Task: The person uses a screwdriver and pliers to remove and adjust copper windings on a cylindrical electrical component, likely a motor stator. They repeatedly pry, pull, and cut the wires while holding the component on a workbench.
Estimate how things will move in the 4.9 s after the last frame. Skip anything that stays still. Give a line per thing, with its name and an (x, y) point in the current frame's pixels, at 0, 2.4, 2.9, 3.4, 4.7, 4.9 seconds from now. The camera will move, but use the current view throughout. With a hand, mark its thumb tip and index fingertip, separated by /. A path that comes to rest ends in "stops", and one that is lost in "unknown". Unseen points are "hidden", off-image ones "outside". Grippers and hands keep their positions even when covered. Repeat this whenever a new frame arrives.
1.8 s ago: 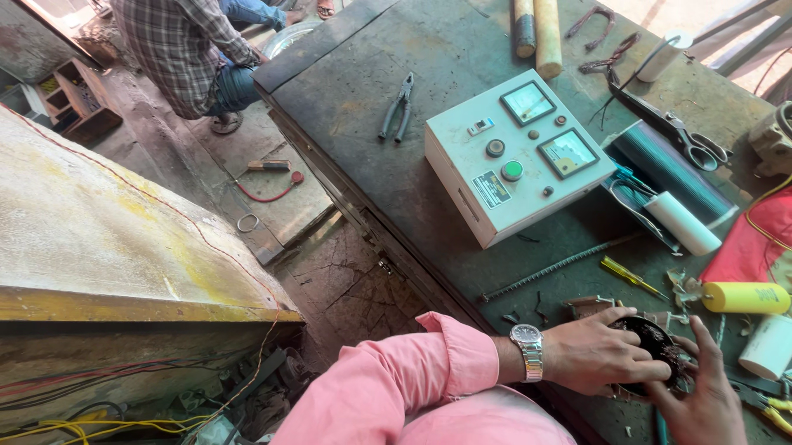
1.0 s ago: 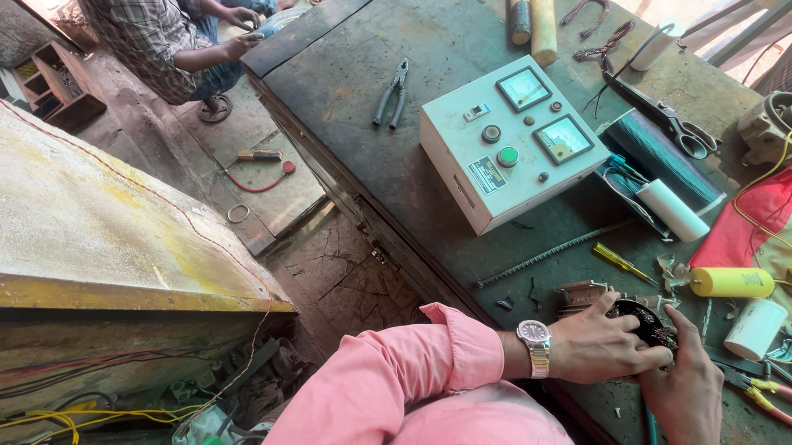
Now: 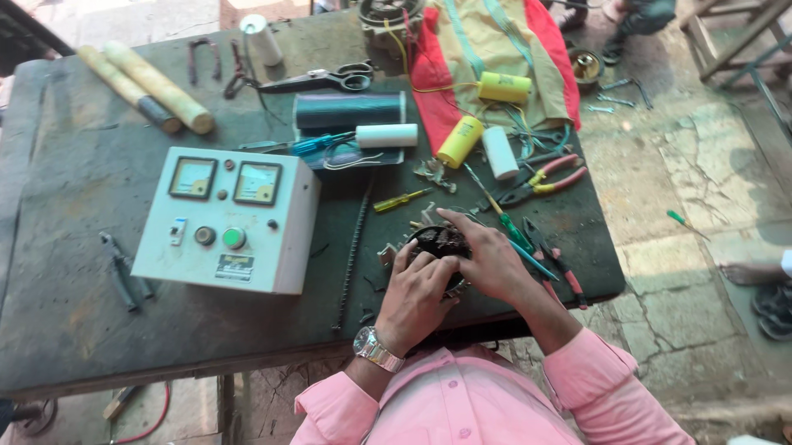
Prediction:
finned motor stator with copper windings: (433, 253) hidden (457, 261) (466, 240) (395, 251) (373, 245)
right hand: (452, 260)/(440, 207) (701, 36)/(691, 44) (601, 264)/(592, 265) unknown

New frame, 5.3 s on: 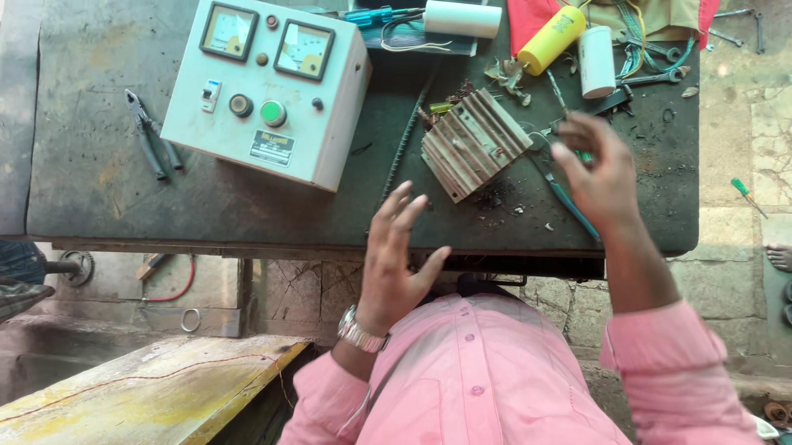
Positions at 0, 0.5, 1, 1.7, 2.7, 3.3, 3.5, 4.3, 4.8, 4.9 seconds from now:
finned motor stator with copper windings: (475, 143) (485, 113) (482, 113) (483, 128) (479, 125) stops
left hand: (447, 246)/(423, 193) (519, 150)/(521, 116) (512, 153)/(519, 117) (501, 151)/(535, 131) (494, 85)/(493, 91) (481, 79)/(492, 91) (484, 81)/(492, 92) (486, 82)/(488, 86) (482, 108)/(486, 84) (472, 110)/(488, 86)
right hand: (551, 150)/(567, 113) (584, 206)/(579, 198) (606, 169)/(601, 163) (630, 222)/(627, 216) (496, 158)/(494, 150) (515, 160)/(521, 152) (523, 164)/(522, 148) (468, 173)/(469, 161) (614, 227)/(656, 180) (604, 244)/(645, 187)

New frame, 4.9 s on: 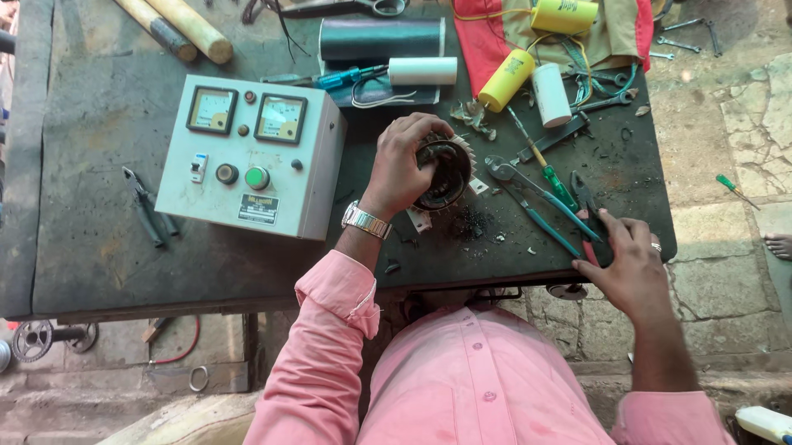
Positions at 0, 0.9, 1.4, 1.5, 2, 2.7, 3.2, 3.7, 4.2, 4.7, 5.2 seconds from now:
finned motor stator with copper windings: (437, 171) (435, 174) (436, 176) (438, 174) (432, 173) (433, 172) (431, 174) (428, 170) (432, 170) (436, 186) (443, 192)
red and black handled pliers: (592, 215) (594, 211) (591, 214) (614, 206) (534, 215) (576, 247) (614, 261) (480, 263) (470, 255) (462, 266) (481, 263)
left hand: (434, 157)/(445, 135) (438, 164)/(453, 141) (438, 166)/(457, 142) (438, 167)/(456, 142) (442, 167)/(451, 143) (442, 131)/(450, 137) (435, 132)/(449, 142) (438, 139)/(448, 143) (442, 145)/(453, 147) (444, 154)/(455, 155) (464, 181)/(471, 178)
right hand: (580, 265)/(610, 208) (595, 227)/(602, 196) (586, 237)/(598, 199) (602, 226)/(611, 197) (539, 243)/(532, 211) (538, 255)/(544, 232) (527, 260)/(527, 246) (484, 272)/(471, 257) (485, 268)/(465, 270) (477, 287)/(453, 273) (485, 283)/(471, 271)

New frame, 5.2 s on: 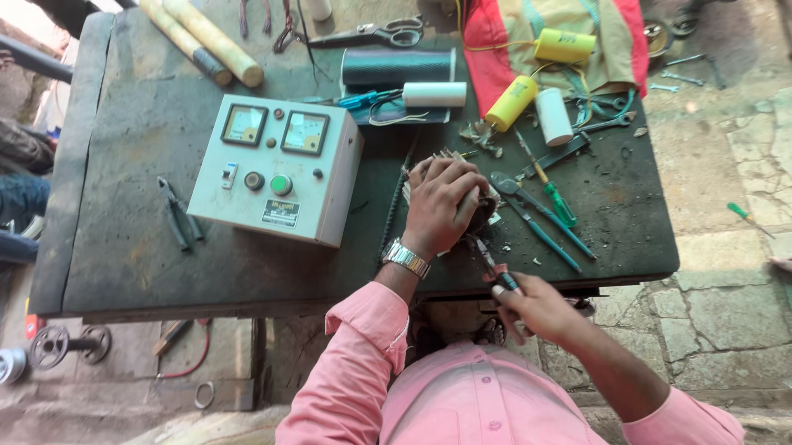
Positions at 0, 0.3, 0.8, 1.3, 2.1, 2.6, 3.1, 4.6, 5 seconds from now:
red and black handled pliers: (495, 272) (496, 273) (519, 262) (486, 263) (507, 257) (490, 257) (493, 268) (475, 230) (477, 227)
left hand: (478, 189)/(484, 188) (481, 194)/(485, 192) (472, 179)/(478, 178) (472, 180)/(476, 179) (462, 165)/(473, 167) (456, 154)/(467, 156) (434, 141)/(463, 150) stops
right hand: (499, 291)/(486, 282) (496, 287)/(484, 280) (520, 278)/(506, 265) (502, 270)/(474, 268) (514, 272)/(499, 257) (495, 272)/(495, 255) (483, 283)/(480, 270) (467, 241)/(467, 227) (466, 241)/(470, 254)

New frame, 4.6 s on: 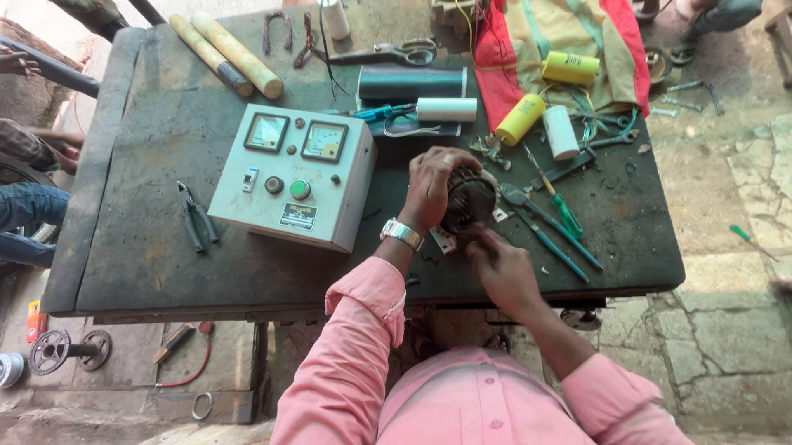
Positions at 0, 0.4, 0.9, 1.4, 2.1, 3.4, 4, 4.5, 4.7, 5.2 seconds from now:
red and black handled pliers: (485, 241) (486, 238) (490, 251) (500, 244) (502, 242) (498, 247) (497, 249) (496, 249) (498, 250) (519, 245)
left hand: (446, 161)/(474, 169) (446, 160)/(475, 169) (458, 168)/(481, 176) (460, 174)/(484, 179) (464, 177)/(486, 182) stops
right hand: (477, 251)/(477, 238) (476, 252)/(479, 265) (489, 269)/(476, 254) (516, 252)/(484, 244) (517, 248)/(485, 245) (507, 256)/(485, 252) (514, 261)/(480, 253) (506, 259)/(481, 254) (506, 258)/(483, 255) (524, 259)/(511, 242)

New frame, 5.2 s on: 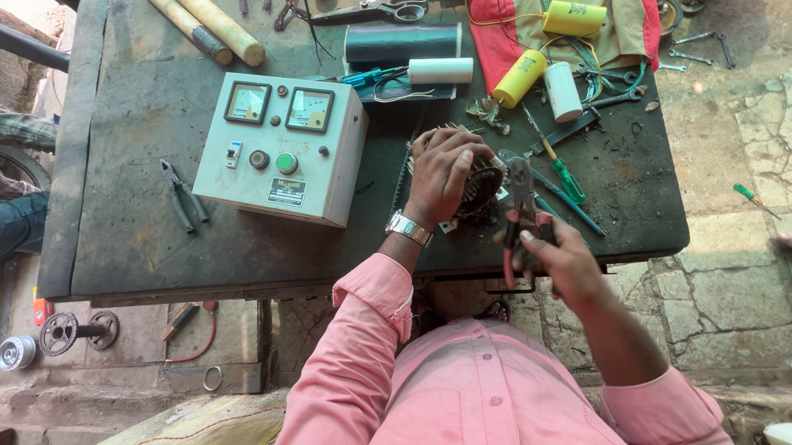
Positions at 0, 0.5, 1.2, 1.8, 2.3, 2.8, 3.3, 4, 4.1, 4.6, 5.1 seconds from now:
red and black handled pliers: (525, 218) (508, 223) (530, 250) (511, 213) (507, 221) (498, 226) (491, 220) (558, 224) (505, 244) (571, 235) (605, 230)
left hand: (466, 152)/(489, 155) (454, 139)/(485, 146) (447, 135)/(480, 142) (466, 143)/(480, 143) (464, 142)/(481, 141) stops
right hand: (530, 233)/(516, 215) (502, 239)/(504, 223) (492, 229)/(498, 225) (496, 226)/(500, 227) (492, 237)/(497, 241) (486, 253)/(488, 252) (487, 245)/(478, 223) (515, 240)/(529, 214) (485, 257)/(492, 234) (516, 237)/(516, 229) (535, 231)/(541, 217)

